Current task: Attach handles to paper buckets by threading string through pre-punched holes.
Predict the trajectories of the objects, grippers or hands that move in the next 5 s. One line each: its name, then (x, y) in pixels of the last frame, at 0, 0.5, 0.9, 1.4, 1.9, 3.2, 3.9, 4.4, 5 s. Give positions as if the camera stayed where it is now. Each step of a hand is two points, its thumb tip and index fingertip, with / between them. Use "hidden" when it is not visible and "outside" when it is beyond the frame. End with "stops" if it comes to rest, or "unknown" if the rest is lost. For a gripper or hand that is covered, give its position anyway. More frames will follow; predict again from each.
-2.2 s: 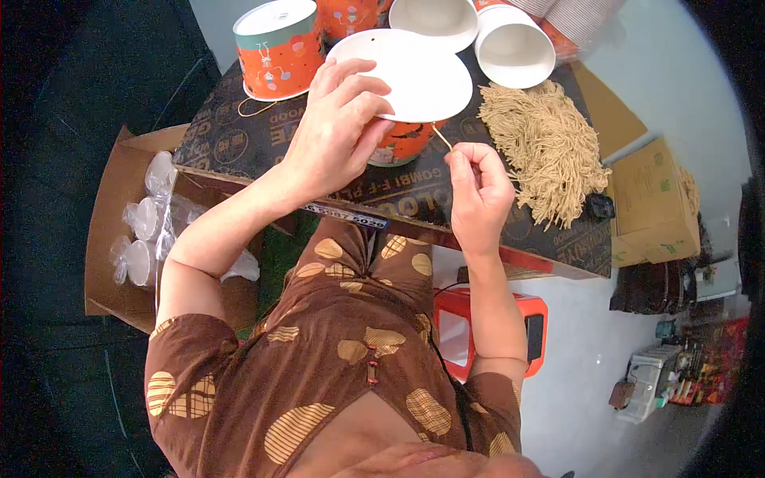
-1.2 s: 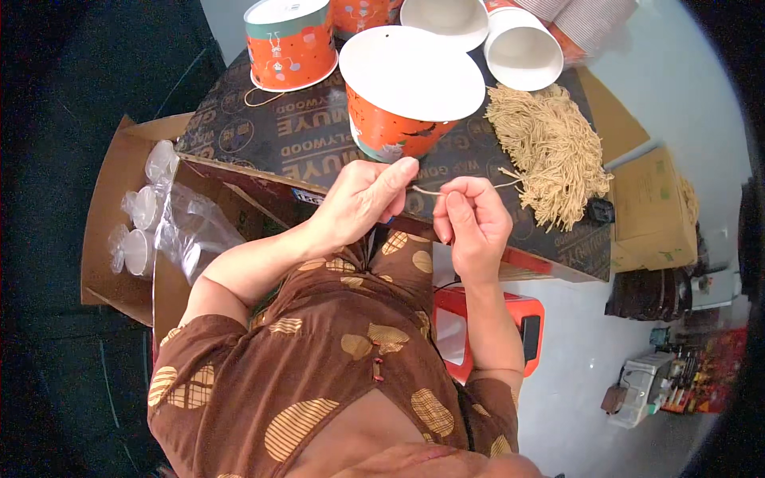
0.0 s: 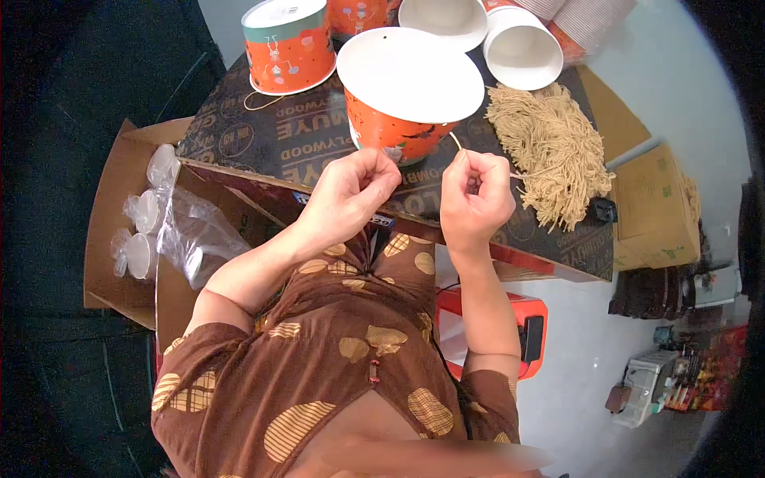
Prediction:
orange Halloween paper bucket: (408, 93) (408, 93) (411, 87) (413, 88) (388, 102) (422, 116) (438, 125) (442, 124) (444, 127)
piece of tan string: (466, 157) (462, 152) (466, 154) (464, 179) (456, 181) (453, 189) (426, 220) (478, 231) (426, 233)
left hand: (393, 178)/(391, 185) (390, 178)/(387, 182) (403, 138)/(401, 109) (388, 172)/(394, 153) (407, 152)/(402, 152) (445, 165)/(441, 173) (449, 179)/(443, 181) (457, 176)/(451, 186) (456, 182)/(458, 182)
right hand: (455, 154)/(463, 162) (447, 142)/(455, 150) (448, 131)/(451, 138) (448, 152)/(434, 167) (426, 162)/(423, 180) (454, 181)/(446, 200) (437, 231)/(436, 228) (499, 179)/(484, 179) (432, 244)/(429, 238)

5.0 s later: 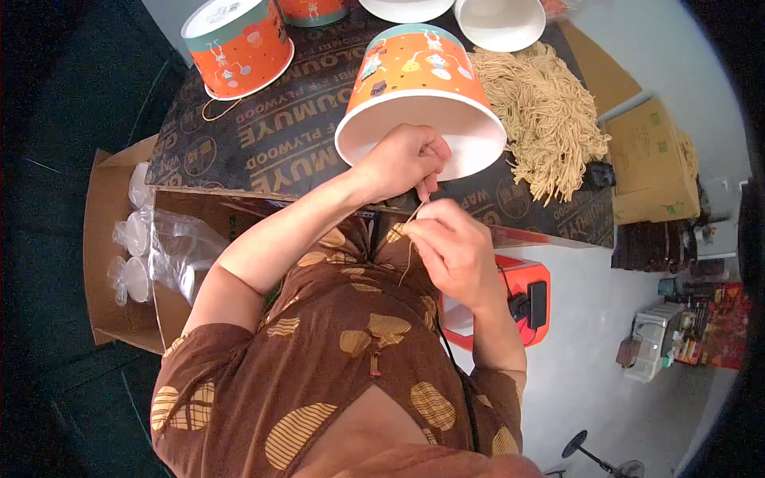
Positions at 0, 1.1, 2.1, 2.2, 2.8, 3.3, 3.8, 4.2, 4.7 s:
orange Halloween paper bucket: (420, 103) (409, 90) (439, 101) (438, 103) (446, 103) (456, 107) (458, 106) (447, 102) (444, 103)
piece of tan string: (412, 222) (463, 201) (478, 209) (481, 211) (463, 202) (483, 202) (480, 194) (453, 212) (430, 202)
left hand: (438, 162)/(441, 161) (425, 154)/(414, 159) (444, 166)/(439, 172) (444, 166)/(440, 173) (446, 165)/(441, 174) (458, 164)/(455, 167) (454, 171)/(449, 176) (453, 168)/(449, 175) (447, 168)/(450, 171)
right hand: (419, 235)/(415, 230) (476, 190)/(463, 193) (496, 185)/(483, 191) (495, 185)/(483, 192) (502, 171)/(488, 172) (506, 168)/(490, 176) (493, 167)/(482, 164) (462, 199)/(457, 194) (470, 180)/(468, 172)

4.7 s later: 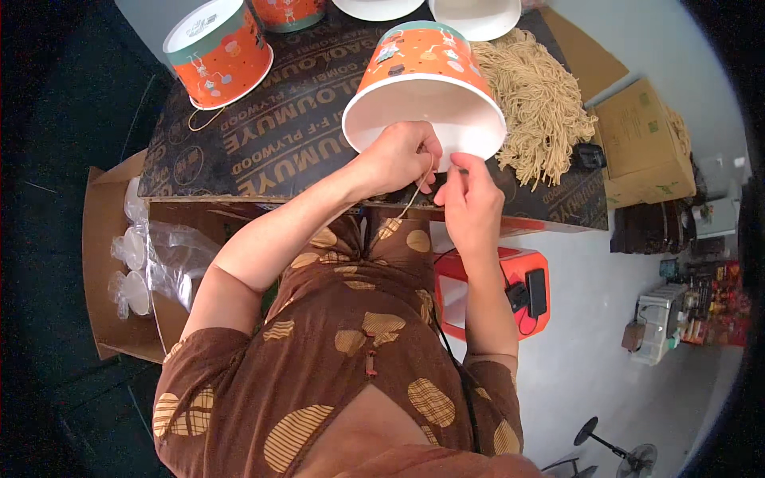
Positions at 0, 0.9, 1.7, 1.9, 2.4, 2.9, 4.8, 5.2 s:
orange Halloween paper bucket: (423, 96) (425, 93) (422, 90) (426, 92) (410, 89) (422, 91) (402, 98) (406, 99)
left hand: (431, 160)/(434, 163) (433, 161)/(432, 164) (428, 158)/(427, 164) (431, 158)/(429, 163) (423, 161)/(423, 161) (422, 157)/(427, 151) (407, 157)/(406, 157) (410, 157)/(404, 157)
right hand: (454, 169)/(452, 162) (446, 158)/(447, 162) (442, 162)/(443, 159) (445, 165)/(444, 163) (449, 165)/(448, 152) (441, 160)/(444, 151) (429, 180)/(433, 177) (438, 187)/(437, 184)

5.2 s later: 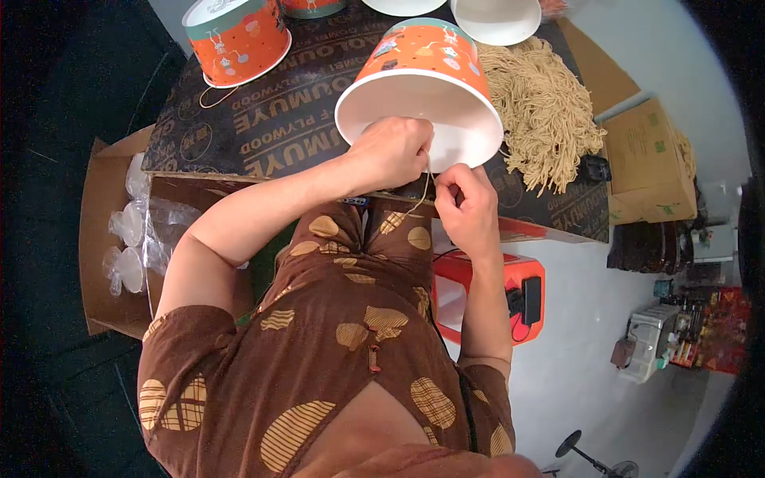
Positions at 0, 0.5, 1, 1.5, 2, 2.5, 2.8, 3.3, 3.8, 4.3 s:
orange Halloween paper bucket: (420, 94) (421, 93) (428, 98) (439, 100) stops
left hand: (419, 152)/(413, 152) (419, 154)/(415, 153) (420, 154)/(418, 155) (435, 157)/(423, 161) (441, 160)/(430, 166) (432, 169)/(431, 168) stops
right hand: (444, 184)/(444, 181) (436, 183)/(445, 177) (442, 190)/(444, 187) (443, 190)/(447, 182) (445, 188)/(448, 180) (447, 179)/(449, 173) (449, 180)/(454, 174) (445, 192)/(454, 184) (440, 185)/(445, 179) (457, 192)/(469, 174)

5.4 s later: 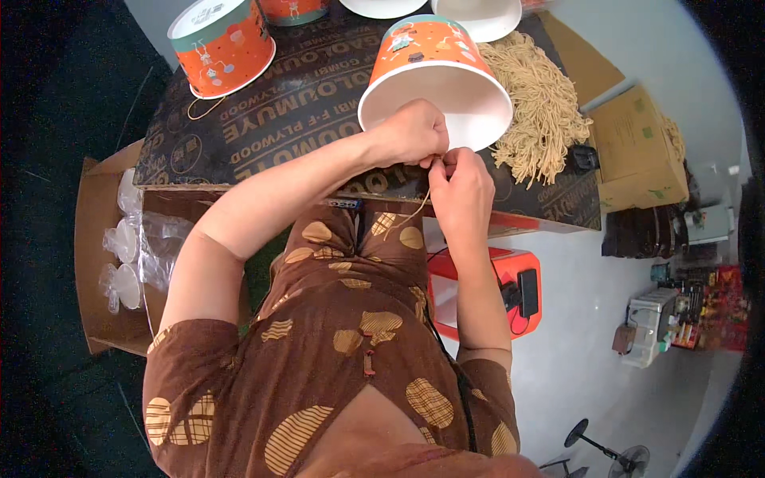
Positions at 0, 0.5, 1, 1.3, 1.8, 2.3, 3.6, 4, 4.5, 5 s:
orange Halloween paper bucket: (434, 85) (431, 83) (425, 81) (419, 78) stops
left hand: (443, 146)/(438, 152) (442, 146)/(435, 150) (440, 139)/(431, 149) (435, 130)/(431, 144) (424, 142)/(420, 140) stops
right hand: (440, 162)/(452, 159) (447, 156)/(454, 155) (441, 148)/(446, 149) (443, 148)/(445, 149) (442, 148)/(446, 149) (443, 147)/(449, 147) (440, 149)/(440, 146) stops

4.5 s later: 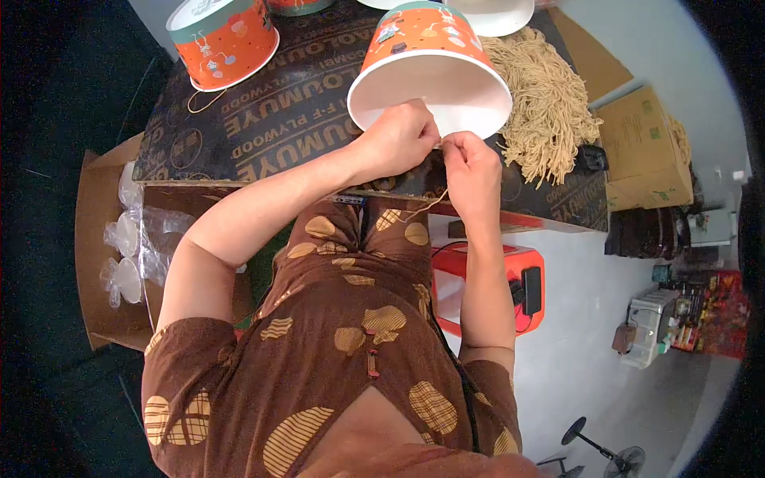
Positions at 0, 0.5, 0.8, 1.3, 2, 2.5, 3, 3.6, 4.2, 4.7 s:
orange Halloween paper bucket: (428, 73) (427, 72) (424, 71) (420, 75) (428, 75) (441, 79) (419, 65) (376, 63) (330, 108) (303, 102)
piece of tan string: (447, 190) (443, 190) (440, 192) (434, 174) (432, 168) (436, 196) (424, 164) (402, 194) (441, 196) (407, 224)
left hand: (432, 137)/(426, 137) (430, 136)/(428, 136) (424, 136)/(421, 143) (425, 135)/(415, 133) (427, 135)/(420, 142) (441, 164)/(449, 147) (402, 35)/(399, 13) (338, 96)/(358, 99) (314, 165)/(357, 187) (305, 157)/(341, 169)
right hand: (448, 142)/(447, 143) (446, 143)/(447, 144) (444, 151)/(448, 154) (437, 166)/(442, 166) (433, 168)/(442, 168) (431, 170)/(438, 166) (426, 184)/(430, 184) (407, 225)/(406, 219) (492, 202)/(490, 182) (466, 189)/(461, 173)

